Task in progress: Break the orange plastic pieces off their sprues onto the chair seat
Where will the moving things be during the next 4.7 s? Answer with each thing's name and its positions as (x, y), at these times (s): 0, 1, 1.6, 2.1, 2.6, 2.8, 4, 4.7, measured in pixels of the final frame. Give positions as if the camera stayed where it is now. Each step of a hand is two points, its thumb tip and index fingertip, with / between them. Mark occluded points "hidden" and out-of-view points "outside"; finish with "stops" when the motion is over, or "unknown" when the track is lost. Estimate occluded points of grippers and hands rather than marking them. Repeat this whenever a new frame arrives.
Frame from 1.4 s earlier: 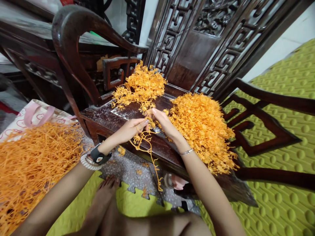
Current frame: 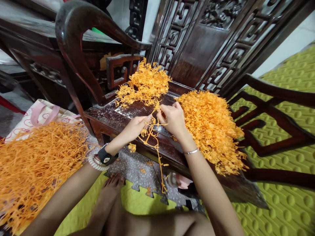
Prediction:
orange branched plastic sprue: (154, 136) (154, 141) (150, 144) (153, 146) (154, 146) (155, 145) (150, 142) (145, 139)
left hand: (152, 116)/(145, 126) (149, 114)/(151, 125) (151, 120)/(147, 129) (150, 122)/(143, 133) (152, 126)/(147, 135) (153, 126)/(151, 133) (151, 120)/(153, 130) (148, 115)/(142, 129)
right hand: (160, 110)/(160, 117) (177, 114)/(177, 116) (145, 123)/(148, 118) (146, 120)/(142, 116) (150, 116)/(150, 111) (156, 113)/(158, 111) (167, 108)/(171, 110) (146, 117)/(152, 120)

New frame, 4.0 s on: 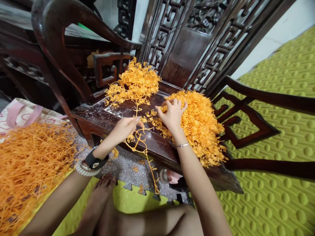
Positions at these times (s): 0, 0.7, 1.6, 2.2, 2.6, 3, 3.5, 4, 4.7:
left hand: (141, 118)/(143, 127) (137, 112)/(132, 127) (138, 113)/(132, 124) (136, 116)/(136, 121) (131, 113)/(132, 120) (129, 116)/(132, 118) (132, 112)/(132, 116) (134, 114)/(136, 113) (136, 111)/(139, 112)
right hand: (157, 106)/(161, 108) (136, 115)/(142, 118) (160, 100)/(158, 106) (166, 115)/(162, 114) (163, 118)/(160, 121) (137, 116)/(141, 121) (135, 126)/(139, 128) (139, 114)/(138, 115) (136, 112)/(137, 114)

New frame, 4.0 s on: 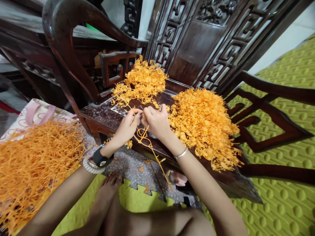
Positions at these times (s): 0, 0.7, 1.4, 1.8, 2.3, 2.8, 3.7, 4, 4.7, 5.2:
orange branched plastic sprue: (142, 137) (142, 136) (141, 135) (142, 135) (140, 140) (133, 137) (139, 144) (142, 146) (150, 141) (153, 138)
left hand: (139, 114)/(142, 113) (142, 110)/(145, 112) (137, 115)/(143, 117) (137, 116)/(145, 116) (144, 120)/(146, 116) (124, 110)/(134, 112) (137, 116)/(136, 124) (140, 117)/(140, 134) (129, 119)/(138, 120) (155, 132)/(152, 135)
right hand: (145, 114)/(144, 115) (142, 112)/(143, 114) (162, 103)/(165, 111) (171, 108)/(171, 106) (137, 134)/(145, 131) (138, 123)/(137, 126) (128, 138)/(136, 129) (131, 128)/(137, 124) (146, 114)/(137, 117) (150, 116)/(140, 120)

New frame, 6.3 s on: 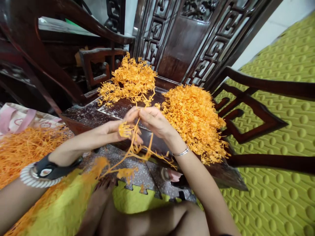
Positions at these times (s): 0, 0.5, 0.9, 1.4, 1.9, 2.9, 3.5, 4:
orange branched plastic sprue: (133, 146) (127, 127) (125, 128) (123, 131) (110, 135) (113, 125) (118, 127) (118, 128)
left hand: (128, 132)/(140, 130) (129, 106)/(126, 122) (128, 110)/(127, 123) (128, 115)/(125, 124) (115, 100)/(118, 108) (107, 100)/(114, 108) (120, 124)/(120, 121) (119, 117)/(117, 118)
right hand: (138, 111)/(129, 125) (126, 111)/(126, 107) (125, 120)/(127, 119) (125, 120)/(136, 124) (136, 162)/(137, 167) (119, 141)/(116, 134) (119, 123)/(121, 128) (120, 121)/(130, 110)

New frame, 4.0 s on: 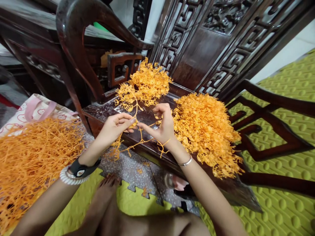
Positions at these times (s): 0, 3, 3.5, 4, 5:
orange branched plastic sprue: (136, 131) (110, 107) (159, 190) (254, 202) (224, 217)
left hand: (138, 121)/(135, 121) (105, 105)/(118, 118) (113, 192)/(123, 184) (160, 122)/(154, 129) (163, 132)/(166, 134)
right hand: (139, 124)/(149, 115) (160, 119)/(147, 118) (188, 209)/(191, 230) outside (250, 204)/(237, 200)

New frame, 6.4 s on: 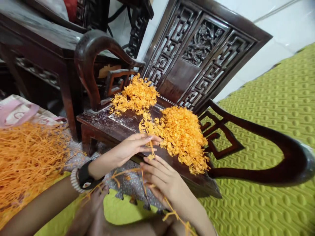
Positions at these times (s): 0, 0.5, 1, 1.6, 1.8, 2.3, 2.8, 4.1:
orange branched plastic sprue: (145, 167) (141, 146) (138, 142) (137, 142) (136, 142) (134, 144) (130, 146) (134, 146)
left hand: (154, 138)/(160, 140) (147, 121)/(147, 130) (141, 117)/(144, 119) (131, 114)/(131, 122) (134, 113)/(131, 123) (133, 114)/(129, 122) (130, 112)/(130, 123) (142, 121)/(140, 123)
right hand: (149, 186)/(137, 178) (160, 174)/(155, 174) (138, 126)/(136, 121) (142, 124)/(142, 127) (142, 124)/(143, 127) (139, 126)/(140, 129) (171, 117)/(170, 118) (140, 126)/(142, 125)

